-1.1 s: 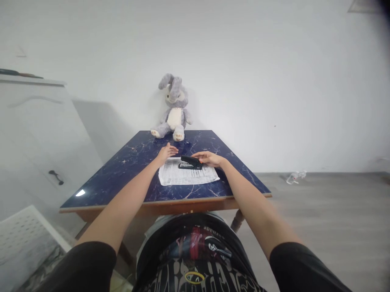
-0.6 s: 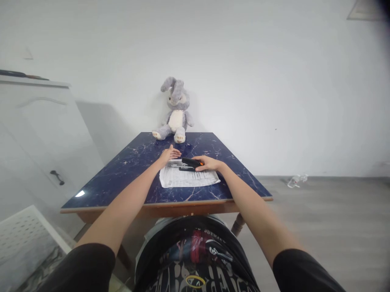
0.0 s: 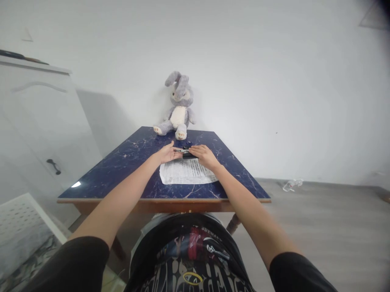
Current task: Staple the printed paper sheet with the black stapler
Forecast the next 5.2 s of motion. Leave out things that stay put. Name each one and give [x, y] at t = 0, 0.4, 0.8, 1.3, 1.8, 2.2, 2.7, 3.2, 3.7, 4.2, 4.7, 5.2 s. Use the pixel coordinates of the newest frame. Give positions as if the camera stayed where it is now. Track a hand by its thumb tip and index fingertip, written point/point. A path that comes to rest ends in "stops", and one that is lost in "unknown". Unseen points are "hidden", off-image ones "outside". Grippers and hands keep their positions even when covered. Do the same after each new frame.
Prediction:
black stapler: [190, 153] [191, 152] [191, 151] [196, 158] [195, 163] [195, 163] [195, 163] [195, 163] [194, 162] [197, 159] stops
strip of metal staples: hidden hidden hidden [179, 142] [187, 153] hidden hidden hidden [176, 147] [178, 149] [185, 156] [183, 157]
strip of metal staples: hidden hidden hidden hidden hidden [198, 146] [208, 151] [208, 151] hidden hidden hidden hidden
left hand: [174, 141]/[184, 149] [177, 147]/[183, 147] [179, 152]/[183, 150] [179, 143]/[179, 142] [190, 153]/[183, 149] [178, 139]/[176, 142] [168, 152]/[169, 152] [173, 147]/[175, 147] [180, 145]/[179, 146] [186, 151]/[186, 151] [190, 160]/[189, 160] [189, 161]/[189, 161]
right hand: [199, 154]/[188, 152] [195, 154]/[189, 153] [199, 152]/[190, 151] [195, 161]/[197, 159] [193, 153]/[192, 149] [199, 148]/[198, 149] [215, 155]/[213, 155] [217, 154]/[214, 151] [192, 165]/[189, 158] [196, 161]/[196, 158] stops

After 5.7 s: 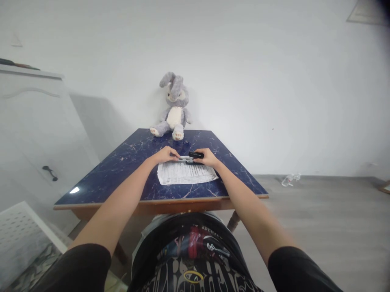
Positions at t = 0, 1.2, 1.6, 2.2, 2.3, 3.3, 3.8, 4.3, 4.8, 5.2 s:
black stapler: [196, 157] [190, 161] [200, 161] [204, 161] [199, 161] [193, 163] [196, 162] [220, 146] [213, 147] [212, 151]
printed paper sheet: [187, 172] [187, 172] [195, 170] [198, 170] [193, 171] [187, 173] [193, 171] [189, 158] stops
left hand: [179, 160]/[180, 158] [181, 159]/[184, 157] [177, 156]/[181, 157] [160, 146]/[164, 144] [156, 145]/[160, 143] [174, 153]/[177, 155] [179, 156]/[181, 157] [172, 148]/[176, 149] stops
right hand: [194, 160]/[194, 157] [188, 165]/[188, 160] [198, 165]/[200, 162] [202, 155]/[200, 152] [197, 155]/[195, 152] [194, 156]/[191, 152] [197, 164]/[194, 159] [218, 141]/[218, 138] [212, 151]/[210, 144] [211, 155]/[208, 150]

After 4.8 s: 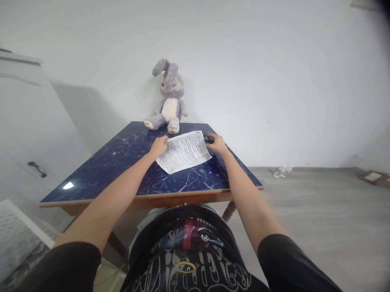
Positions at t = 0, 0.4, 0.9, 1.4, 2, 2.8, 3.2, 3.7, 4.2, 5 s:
black stapler: [209, 140] [208, 144] [209, 144] [209, 144] [208, 145] [209, 144] [200, 151] [199, 153] [200, 153] [195, 149]
printed paper sheet: [184, 152] [183, 151] [184, 151] [183, 151] [183, 151] [190, 162] stops
left hand: [166, 140]/[169, 142] [166, 140]/[170, 142] [167, 139]/[171, 141] [167, 138]/[171, 140] [168, 139]/[172, 141] [183, 159]/[187, 155] [183, 157]/[185, 153] [181, 157]/[184, 153] [182, 151]/[186, 149] [177, 138]/[181, 144]
right hand: [208, 144]/[206, 138] [206, 148]/[204, 144] [206, 146]/[208, 146] [206, 147]/[207, 146] [204, 149]/[204, 145] [204, 136]/[207, 140] [191, 150]/[200, 152] [191, 154]/[194, 152] [203, 141]/[203, 147] [195, 152]/[193, 147]

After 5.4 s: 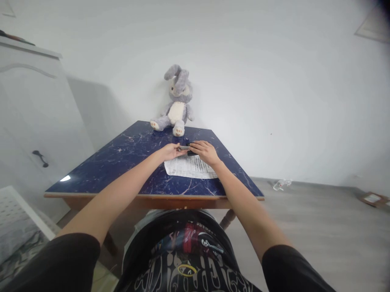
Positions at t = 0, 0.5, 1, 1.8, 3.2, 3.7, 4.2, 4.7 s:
black stapler: [192, 150] [199, 155] [199, 158] stops
strip of metal staples: hidden hidden hidden [183, 140] [175, 142] [182, 148] [183, 151] [182, 152]
left hand: [180, 144]/[186, 145] [179, 138]/[179, 134] [194, 151]/[194, 140] [182, 135]/[183, 136] [178, 143]/[179, 141] [188, 153]/[185, 150] [189, 156]/[187, 153] [188, 158]/[186, 157]
right hand: [198, 149]/[189, 149] [197, 159]/[198, 155] [190, 153]/[190, 149] [202, 145]/[202, 145] [216, 151]/[213, 149] [209, 149]/[205, 148] [207, 151]/[204, 150] [207, 152]/[203, 151]

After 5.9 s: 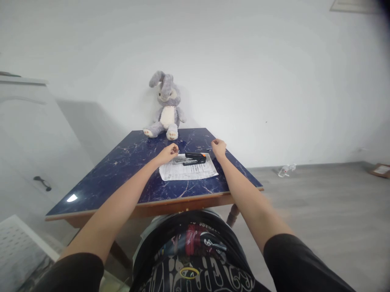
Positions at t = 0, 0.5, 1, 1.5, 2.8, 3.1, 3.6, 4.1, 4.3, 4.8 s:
left hand: [178, 155]/[177, 151] [179, 155]/[180, 154] [173, 163]/[180, 163] [173, 161]/[178, 161] [183, 160]/[180, 157] [182, 160]/[182, 157] stops

